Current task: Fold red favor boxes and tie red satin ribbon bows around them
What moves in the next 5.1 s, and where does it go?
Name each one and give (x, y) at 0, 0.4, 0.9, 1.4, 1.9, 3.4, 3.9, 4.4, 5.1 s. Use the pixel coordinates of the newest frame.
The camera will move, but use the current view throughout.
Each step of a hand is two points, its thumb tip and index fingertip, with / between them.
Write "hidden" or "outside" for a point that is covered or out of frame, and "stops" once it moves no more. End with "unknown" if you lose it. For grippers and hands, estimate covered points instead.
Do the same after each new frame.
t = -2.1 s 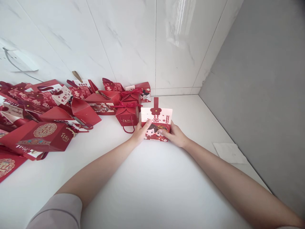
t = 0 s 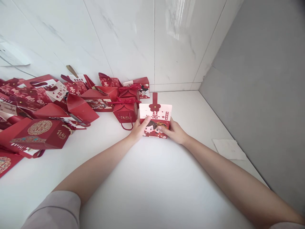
red and white favor box with cartoon couple: (155, 120) (155, 120) (155, 120) (155, 120) (155, 120) (155, 120) (155, 120) (159, 123) (161, 114)
left hand: (150, 115)/(149, 115) (150, 116)/(151, 116) (149, 116)/(149, 115) (149, 116)/(149, 115) (149, 116)/(150, 115) (149, 115)/(152, 115) (150, 115)/(151, 115) (148, 113)/(153, 111) (156, 124)/(146, 107)
right hand: (158, 127)/(159, 117) (158, 127)/(159, 117) (158, 128)/(159, 117) (158, 128)/(159, 117) (158, 128)/(159, 118) (158, 128)/(159, 116) (158, 128)/(159, 117) (171, 113)/(166, 108) (171, 120)/(180, 101)

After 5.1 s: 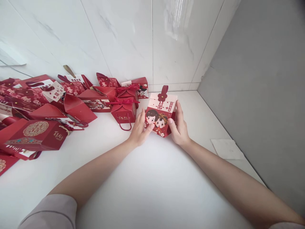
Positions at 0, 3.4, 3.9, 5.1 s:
red and white favor box with cartoon couple: (160, 114) (154, 117) (158, 129) (145, 146)
right hand: (169, 120)/(178, 102) (163, 126)/(157, 111) (174, 118)/(172, 110) (166, 135)/(159, 137)

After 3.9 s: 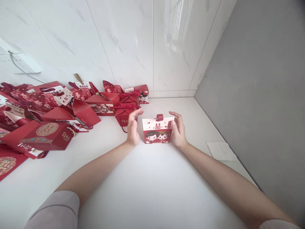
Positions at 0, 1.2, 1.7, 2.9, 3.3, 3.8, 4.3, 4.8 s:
red and white favor box with cartoon couple: (157, 130) (146, 145) (146, 144) (153, 126) (151, 116) (151, 107) (158, 99) (159, 99)
left hand: (136, 121)/(141, 111) (146, 140)/(133, 137) (150, 139)/(145, 136) (145, 120)/(142, 109) (144, 122)/(141, 115) (157, 135)/(157, 125) outside (198, 184)/(208, 177)
right hand: (172, 121)/(170, 114) (164, 135)/(158, 137) (155, 124)/(146, 123) (159, 114)/(161, 104) (157, 120)/(156, 116) (158, 113)/(158, 114) (165, 102)/(165, 106) (165, 102)/(165, 106)

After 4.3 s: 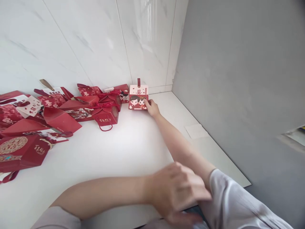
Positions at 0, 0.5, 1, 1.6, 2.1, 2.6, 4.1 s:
left hand: (197, 220)/(200, 196) (177, 161)/(184, 153) (201, 194)/(207, 186) (175, 158)/(179, 143) (189, 174)/(190, 176) (191, 177)/(185, 166) (192, 181)/(193, 164)

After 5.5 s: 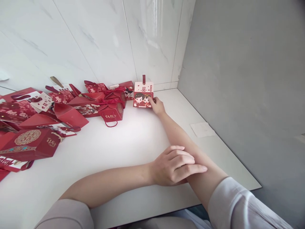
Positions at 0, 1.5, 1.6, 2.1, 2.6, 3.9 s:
red and white favor box with cartoon couple: (143, 95) (143, 96) (143, 96) (143, 96) (142, 97) (141, 116)
left hand: (194, 172)/(203, 168) (198, 181)/(203, 166) (198, 178)/(201, 167) (193, 177)/(198, 169) (204, 211)/(218, 199) (131, 114)/(133, 115)
right hand: (149, 97)/(151, 101) (150, 97)/(151, 101) (150, 97)/(151, 102) (149, 98)/(151, 102) (149, 99)/(150, 102) (153, 108)/(151, 107)

